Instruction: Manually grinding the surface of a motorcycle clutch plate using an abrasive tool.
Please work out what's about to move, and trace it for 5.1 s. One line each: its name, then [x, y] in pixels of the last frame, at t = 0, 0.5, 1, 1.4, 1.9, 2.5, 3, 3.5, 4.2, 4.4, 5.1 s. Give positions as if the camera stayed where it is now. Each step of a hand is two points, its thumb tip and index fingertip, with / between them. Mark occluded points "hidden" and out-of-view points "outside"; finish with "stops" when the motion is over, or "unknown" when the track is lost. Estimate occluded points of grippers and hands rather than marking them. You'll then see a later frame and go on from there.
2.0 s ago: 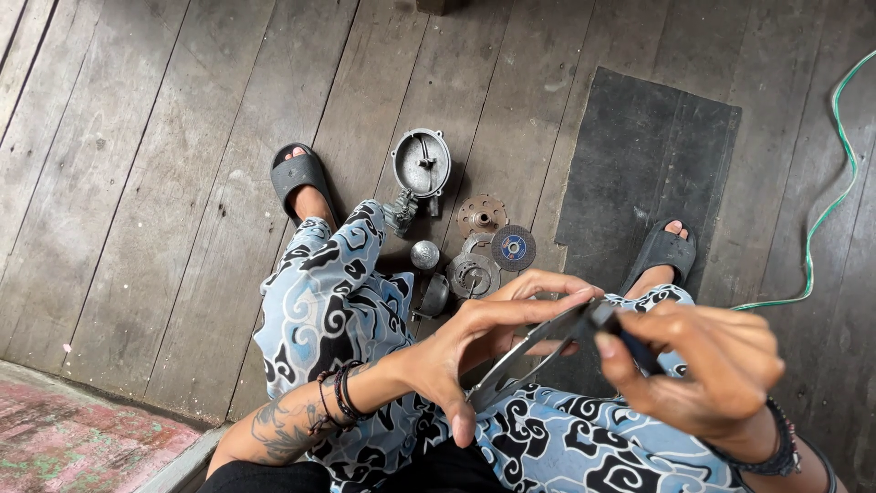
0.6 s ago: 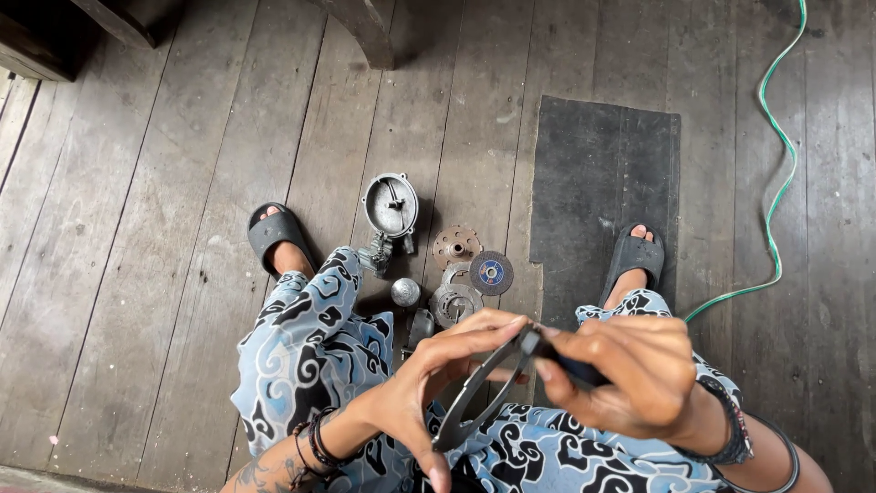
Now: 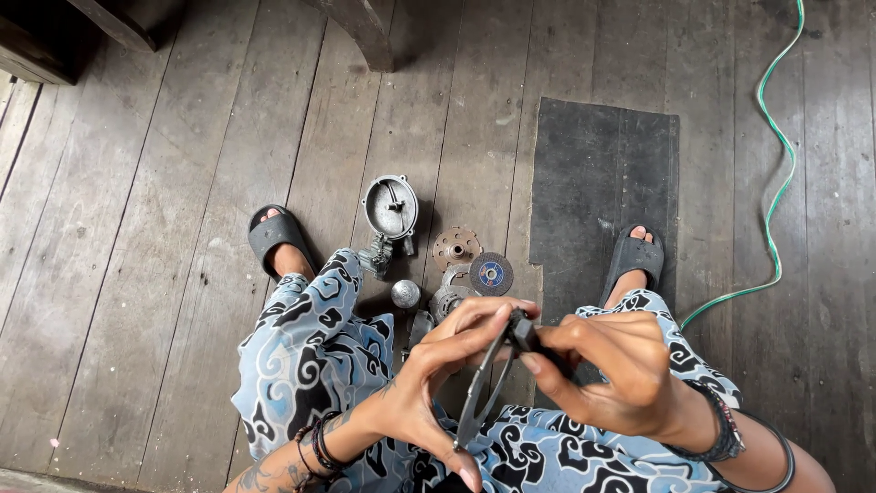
small blue-handled wire brush: [558, 356] [567, 344] [555, 347] [546, 347] [558, 340] [544, 367] [547, 371] [508, 434] [503, 448] [541, 396] [543, 397]
left hand: [478, 491]/[521, 315] [486, 490]/[532, 339] outside/[530, 321] [485, 490]/[520, 319] [488, 491]/[529, 332] [483, 487]/[520, 320] [489, 478]/[526, 306] [480, 489]/[521, 316] outside/[527, 330] outside/[524, 324] outside/[529, 334]
right hand: [531, 353]/[545, 348] [549, 345]/[564, 345] [533, 356]/[551, 354] [526, 362]/[548, 362] [541, 350]/[559, 351] [526, 376]/[538, 370] [526, 378]/[541, 371] [498, 435]/[501, 417] [499, 437]/[507, 423] [514, 393]/[528, 383] [519, 396]/[532, 383]

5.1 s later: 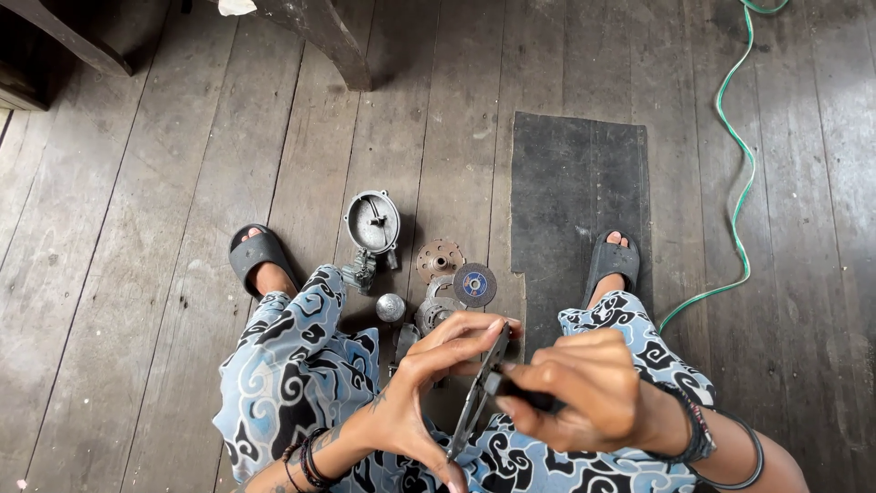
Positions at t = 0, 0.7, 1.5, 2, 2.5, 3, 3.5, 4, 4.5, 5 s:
metal clutch plate ring: [479, 389] [478, 391] [485, 394] [484, 395] [484, 394] [485, 399] [486, 396] [484, 393] [480, 338] [458, 349]
small blue-handled wire brush: [527, 394] [525, 395] [518, 417] [504, 436] [526, 406] [492, 448] [523, 407] [546, 368] [548, 321] [549, 337]
left hand: outside/[510, 333] outside/[511, 329] outside/[515, 335] outside/[513, 338] outside/[513, 333] outside/[516, 338] outside/[515, 335] [477, 492]/[516, 326] [517, 406]/[470, 287] [471, 453]/[419, 256]
right hand: [504, 395]/[516, 382] [502, 394]/[515, 381] [502, 418]/[510, 403] [498, 430]/[503, 415] [503, 402]/[516, 384] [493, 440]/[498, 426] [507, 404]/[515, 386] [519, 371]/[528, 351] [520, 356]/[526, 345] [523, 333]/[502, 340]

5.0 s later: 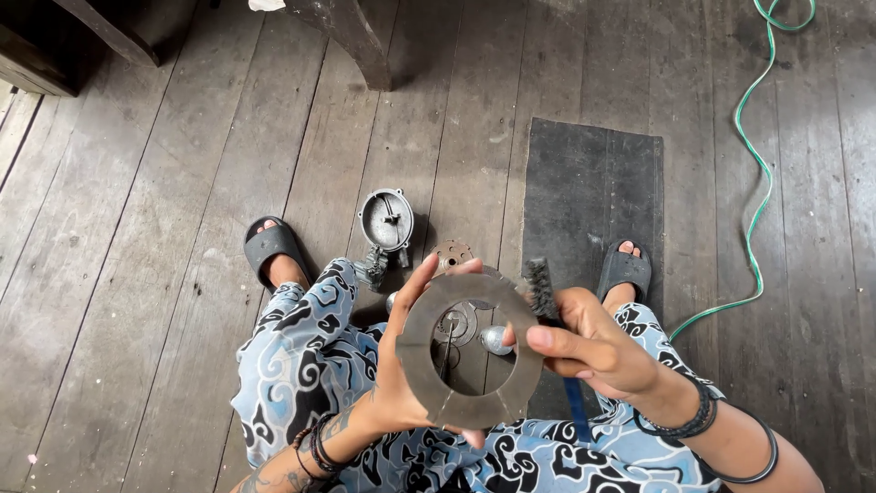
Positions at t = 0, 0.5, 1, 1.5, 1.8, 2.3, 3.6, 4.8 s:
metal clutch plate ring: [469, 349] [464, 355] [465, 360] [464, 360] [458, 347] [442, 329] [471, 358] [488, 376]
small blue-handled wire brush: [558, 342] [568, 329] [555, 333] [550, 343] [543, 354] [550, 328] [524, 423] [511, 433]
left hand: [479, 451]/[436, 256] [472, 446]/[440, 271] [470, 452]/[448, 284] [466, 449]/[447, 283] [461, 433]/[444, 274] [437, 408]/[430, 251] [465, 437]/[472, 288] [447, 448]/[518, 334]
right hand: [533, 337]/[511, 344] [554, 324]/[544, 293] [527, 330]/[530, 318] [524, 336]/[526, 324] [521, 350]/[524, 336] [526, 321]/[527, 313] [506, 437]/[518, 420] [494, 436]/[508, 421]

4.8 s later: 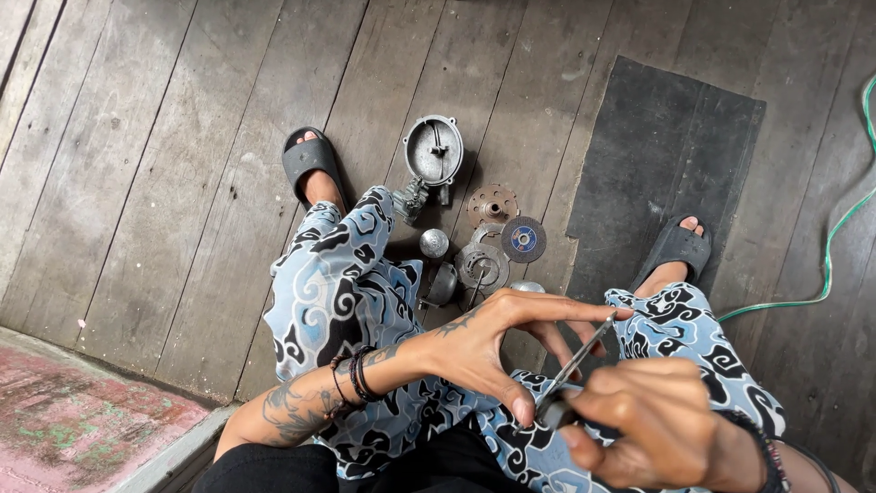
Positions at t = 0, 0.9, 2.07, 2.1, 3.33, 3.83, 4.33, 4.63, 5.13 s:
metal clutch plate ring: [575, 362] [539, 322] [549, 325] [551, 325] [570, 334] [549, 300] [529, 305] [512, 295] [570, 469]
small blue-handled wire brush: [586, 422] [605, 395] [601, 421] [601, 421] [624, 347] [551, 453] [609, 420] [670, 384] [712, 396]
left hand: [521, 432]/[614, 317] [515, 412]/[564, 231] [523, 418]/[567, 239] [528, 417]/[571, 240] [538, 400]/[604, 252] [516, 367]/[570, 206] [473, 375]/[574, 203] [440, 354]/[569, 198] outside/[608, 348]
right hand: [565, 420]/[584, 409] [573, 389]/[588, 375] [575, 417]/[588, 402] [575, 420]/[588, 405] [593, 342]/[606, 330] [571, 438]/[563, 457] outside [662, 396]/[680, 373] [665, 381]/[690, 363]

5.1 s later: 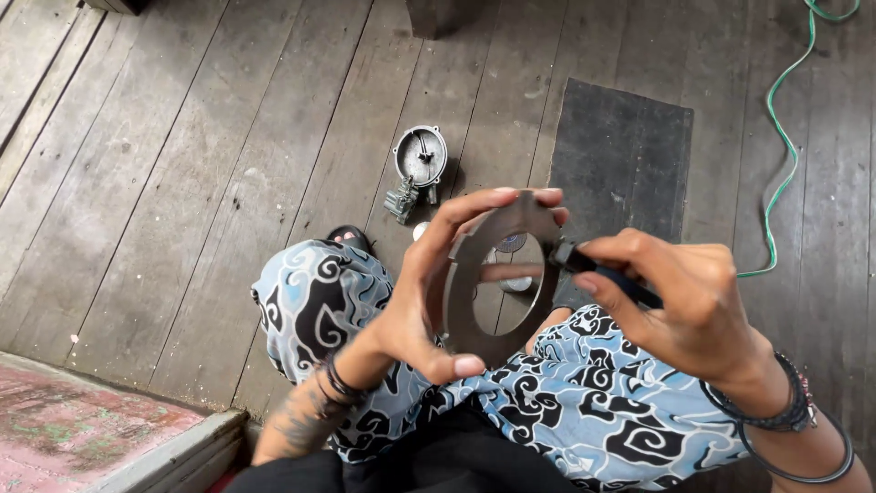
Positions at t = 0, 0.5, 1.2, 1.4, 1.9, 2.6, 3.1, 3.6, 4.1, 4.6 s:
metal clutch plate ring: [501, 281] [473, 140] [467, 115] [477, 139] [491, 184] [505, 202] [527, 215] [543, 267] [533, 264] [541, 253]
small blue-handled wire brush: [613, 278] [587, 173] [554, 162] [566, 174] [556, 225] [543, 230] [546, 243] [567, 276] [527, 307] [562, 273]
left hand: [478, 366]/[512, 192] [437, 138]/[488, 83] [428, 111]/[491, 93] [446, 136]/[502, 120] [474, 194]/[516, 164] [492, 236]/[529, 181] [516, 246]/[553, 184] [531, 305]/[569, 235] [512, 295]/[563, 231] [513, 276]/[563, 227]
right hand: [582, 278]/[593, 254] [565, 182]/[563, 158] [544, 168]/[552, 155] [547, 184]/[555, 171] [547, 228]/[554, 216] [535, 235]/[548, 224] [545, 249]/[564, 219] [561, 282]/[585, 251] [520, 309]/[543, 284] [558, 285]/[580, 260]

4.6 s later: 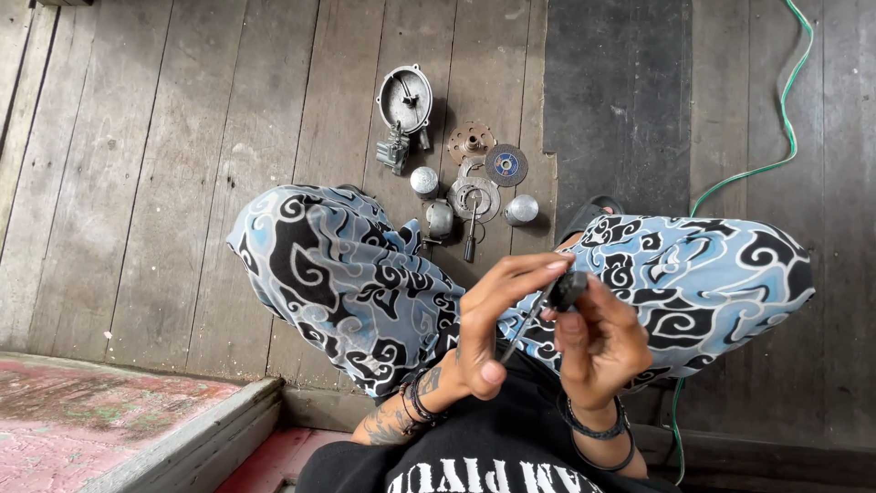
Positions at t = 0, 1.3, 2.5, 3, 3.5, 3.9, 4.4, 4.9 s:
metal clutch plate ring: [531, 314] [511, 292] [510, 281] [518, 277] [509, 280] [511, 281] [513, 285] [535, 294]
small blue-handled wire brush: [567, 307] [530, 330] [528, 306] [529, 319] [512, 336] [511, 336] [519, 331] [552, 312]
left hand: [494, 363]/[558, 264] [469, 345]/[541, 243] [505, 321]/[531, 227] [506, 319]/[538, 228] [499, 321]/[537, 229] [499, 325]/[540, 235] [497, 328]/[541, 240] [515, 336]/[556, 247]
right hand: [564, 320]/[587, 290] [528, 337]/[537, 323] [525, 316]/[534, 281] [522, 321]/[532, 287] [511, 343]/[516, 310] [518, 341]/[522, 312] [520, 341]/[526, 314] [541, 324]/[553, 296]

